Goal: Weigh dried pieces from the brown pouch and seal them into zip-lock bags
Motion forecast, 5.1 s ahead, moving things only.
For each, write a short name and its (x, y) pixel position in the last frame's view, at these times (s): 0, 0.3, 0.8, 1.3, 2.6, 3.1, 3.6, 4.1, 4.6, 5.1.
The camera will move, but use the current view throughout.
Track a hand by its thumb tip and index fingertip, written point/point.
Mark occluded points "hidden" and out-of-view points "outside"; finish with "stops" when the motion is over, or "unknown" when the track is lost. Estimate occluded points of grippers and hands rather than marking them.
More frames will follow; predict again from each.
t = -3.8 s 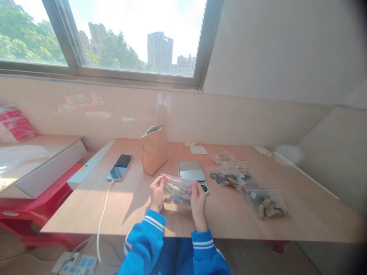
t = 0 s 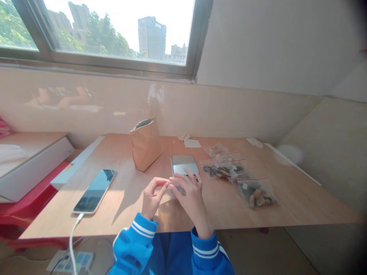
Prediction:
clear zip-lock bag: (174, 191) (174, 194) (175, 195) (172, 197) (175, 199) (174, 199) (173, 199) stops
left hand: (167, 185)/(167, 183) (171, 188)/(172, 188) (169, 186)/(168, 183) (166, 185)/(166, 189) (172, 192)/(171, 190) (170, 191)/(169, 190) (166, 190)/(164, 188) (166, 190)/(166, 190) (171, 194)/(171, 191) (166, 192)/(165, 192)
right hand: (173, 184)/(171, 179) (181, 181)/(174, 187) (179, 183)/(173, 190) (178, 188)/(173, 188) (179, 186)/(175, 191) (178, 185)/(173, 190) (178, 187)/(174, 193) (175, 191)/(171, 193) (177, 189)/(171, 192) (178, 191)/(176, 194)

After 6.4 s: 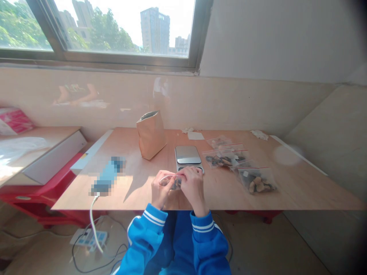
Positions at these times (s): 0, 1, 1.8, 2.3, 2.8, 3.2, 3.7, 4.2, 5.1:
clear zip-lock bag: (176, 183) (174, 182) (172, 186) (175, 186) (176, 186) (176, 183) (179, 181) (172, 180) (170, 160)
left hand: (175, 176)/(176, 177) (169, 174)/(169, 174) (164, 176)/(164, 174) (167, 177)/(167, 177) (171, 179)/(170, 179) (173, 176)/(172, 176) (174, 172)/(175, 174) (151, 166)/(164, 174) (157, 168)/(158, 172)
right hand: (182, 172)/(178, 177) (179, 176)/(177, 173) (182, 176)/(180, 175) (185, 175)/(184, 175) (182, 177)/(181, 178) (177, 176)/(177, 178) (185, 171)/(180, 174) (189, 168)/(179, 173) (174, 164)/(174, 159)

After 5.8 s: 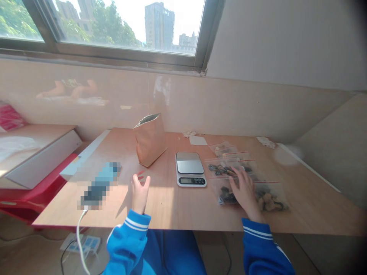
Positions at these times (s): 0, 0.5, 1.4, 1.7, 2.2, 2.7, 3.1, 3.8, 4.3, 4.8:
clear zip-lock bag: (228, 193) (225, 191) (163, 172) (158, 177) (173, 177) (165, 171) (162, 173) stops
brown paper pouch: (151, 140) (159, 143) (155, 141) stops
handful of dried pieces: hidden hidden hidden hidden hidden hidden hidden hidden (158, 157) (160, 111)
left hand: (148, 176)/(143, 172) (151, 161)/(148, 151) (168, 176)/(174, 180) (165, 180)/(167, 188) (146, 177)/(158, 181) (150, 166)/(164, 161) (151, 165)/(160, 161) (149, 166)/(155, 162) (148, 167)/(161, 161) (149, 168)/(160, 162)
right hand: (232, 178)/(232, 170) (228, 180)/(225, 178) (170, 183)/(167, 186) (165, 183)/(167, 189) (187, 165)/(188, 173) (171, 161)/(166, 167) (155, 174)/(153, 174) (155, 176)/(154, 176) (159, 152)/(156, 155) (160, 106)/(159, 109)

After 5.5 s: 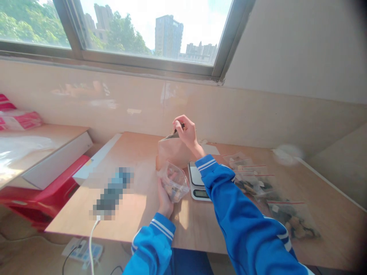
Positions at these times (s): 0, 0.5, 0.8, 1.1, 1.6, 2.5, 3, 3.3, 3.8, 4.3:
handful of dried pieces: hidden hidden hidden hidden hidden hidden hidden hidden (180, 195) (180, 175)
right hand: (176, 122)/(174, 125) (183, 117)/(179, 121) (171, 126)/(171, 129) (171, 128)/(173, 137) (168, 134)/(161, 129) unknown

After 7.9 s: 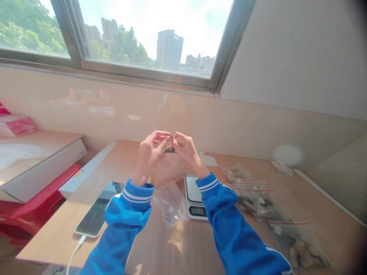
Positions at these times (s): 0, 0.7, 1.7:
left hand: (170, 138)/(169, 135) (171, 151)/(174, 148) (151, 188)/(151, 190)
right hand: (170, 139)/(171, 144) (167, 136)/(175, 147) (170, 132)/(174, 141)

